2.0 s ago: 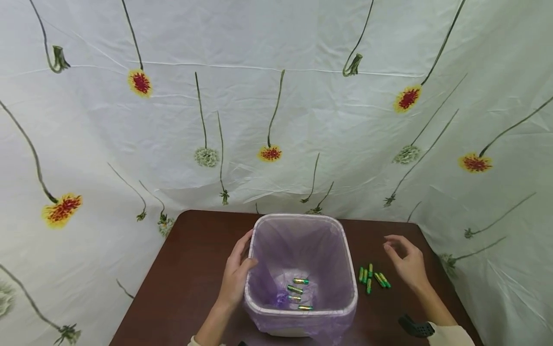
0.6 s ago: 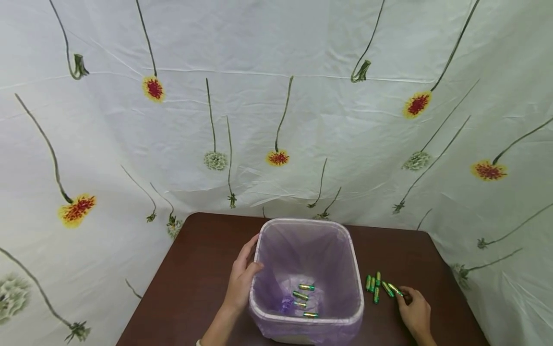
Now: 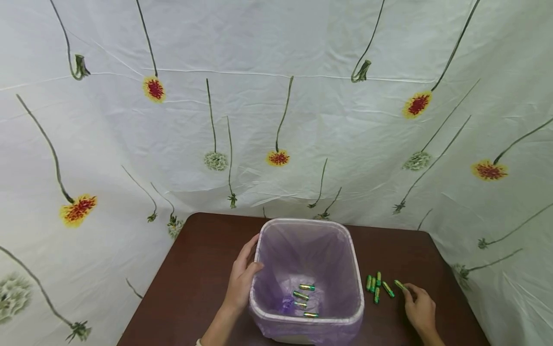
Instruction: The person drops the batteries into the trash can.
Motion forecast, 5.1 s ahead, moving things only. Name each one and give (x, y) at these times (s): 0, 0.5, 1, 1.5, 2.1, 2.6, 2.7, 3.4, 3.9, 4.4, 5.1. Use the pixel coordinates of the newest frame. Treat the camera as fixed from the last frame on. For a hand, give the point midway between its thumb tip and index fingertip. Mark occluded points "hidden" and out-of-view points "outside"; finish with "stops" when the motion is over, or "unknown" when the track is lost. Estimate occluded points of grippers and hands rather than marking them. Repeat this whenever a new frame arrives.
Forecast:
green and gold battery: (401, 286) (403, 276) (402, 268) (393, 255) (378, 241) (371, 233) (369, 231) (334, 227) (307, 256) (282, 282) (282, 282)
right hand: (394, 286) (396, 276) (395, 269) (385, 256) (371, 242) (364, 234) (361, 232) (327, 229) (314, 223) (322, 225) (342, 228)

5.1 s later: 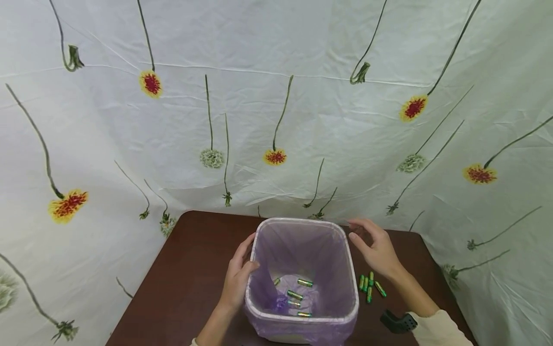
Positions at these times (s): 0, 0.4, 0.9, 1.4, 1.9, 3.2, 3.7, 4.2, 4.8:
green and gold battery: (380, 289) (380, 289) (380, 289) (380, 289) (380, 289) (387, 279) (385, 265) (374, 247) (359, 235)
right hand: (338, 228) (351, 233) (364, 240) (369, 262) (369, 289) (379, 280) (375, 266) (363, 248) (347, 235)

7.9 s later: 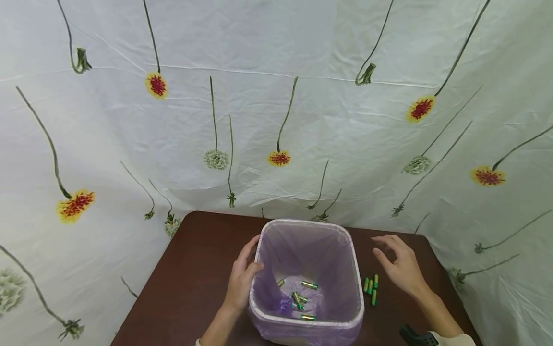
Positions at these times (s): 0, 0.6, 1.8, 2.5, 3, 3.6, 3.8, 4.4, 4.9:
green and gold battery: (374, 297) (374, 297) (379, 297) (386, 294) (388, 287) (386, 267) (382, 259) (370, 242) (353, 234)
right hand: (361, 245) (370, 263) (368, 296) (376, 293) (376, 285) (373, 266) (369, 258) (356, 242) (340, 235)

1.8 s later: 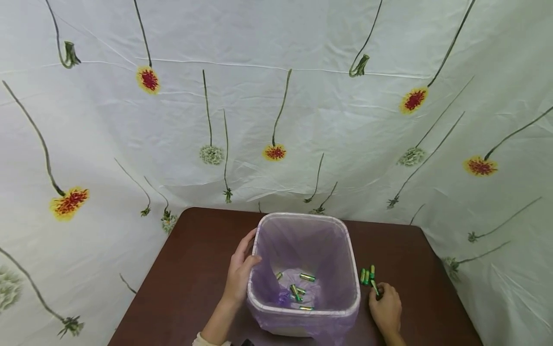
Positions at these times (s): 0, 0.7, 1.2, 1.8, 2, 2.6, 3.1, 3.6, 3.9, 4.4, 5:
green and gold battery: (375, 287) (382, 285) (384, 277) (381, 259) (378, 250) (365, 234) (348, 226) (328, 221) (316, 236) (314, 292) (314, 292)
right hand: (364, 287) (372, 284) (372, 276) (369, 258) (365, 250) (352, 234) (336, 227) (315, 222) (312, 216) (319, 215) (337, 217)

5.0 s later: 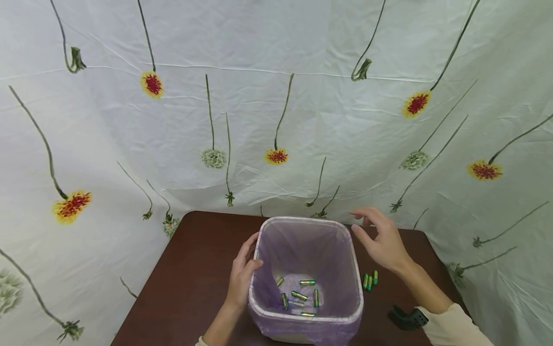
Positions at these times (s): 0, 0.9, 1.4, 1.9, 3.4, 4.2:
green and gold battery: (376, 277) (376, 277) (376, 277) (376, 277) (383, 273) (384, 267)
right hand: (340, 220) (362, 233) (368, 245) (369, 262) (375, 274) (373, 267)

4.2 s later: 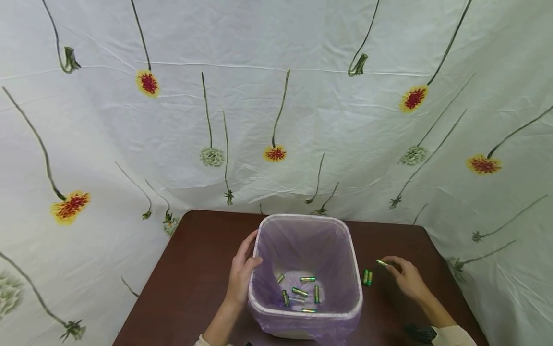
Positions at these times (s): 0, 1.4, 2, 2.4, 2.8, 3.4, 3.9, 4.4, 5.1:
green and gold battery: (383, 263) (386, 229) (364, 215) (344, 208) (321, 204) (303, 255) hidden hidden hidden
right hand: (373, 263) (376, 228) (353, 216) (333, 207) (311, 203) (310, 188) (317, 190) (335, 192) (364, 205)

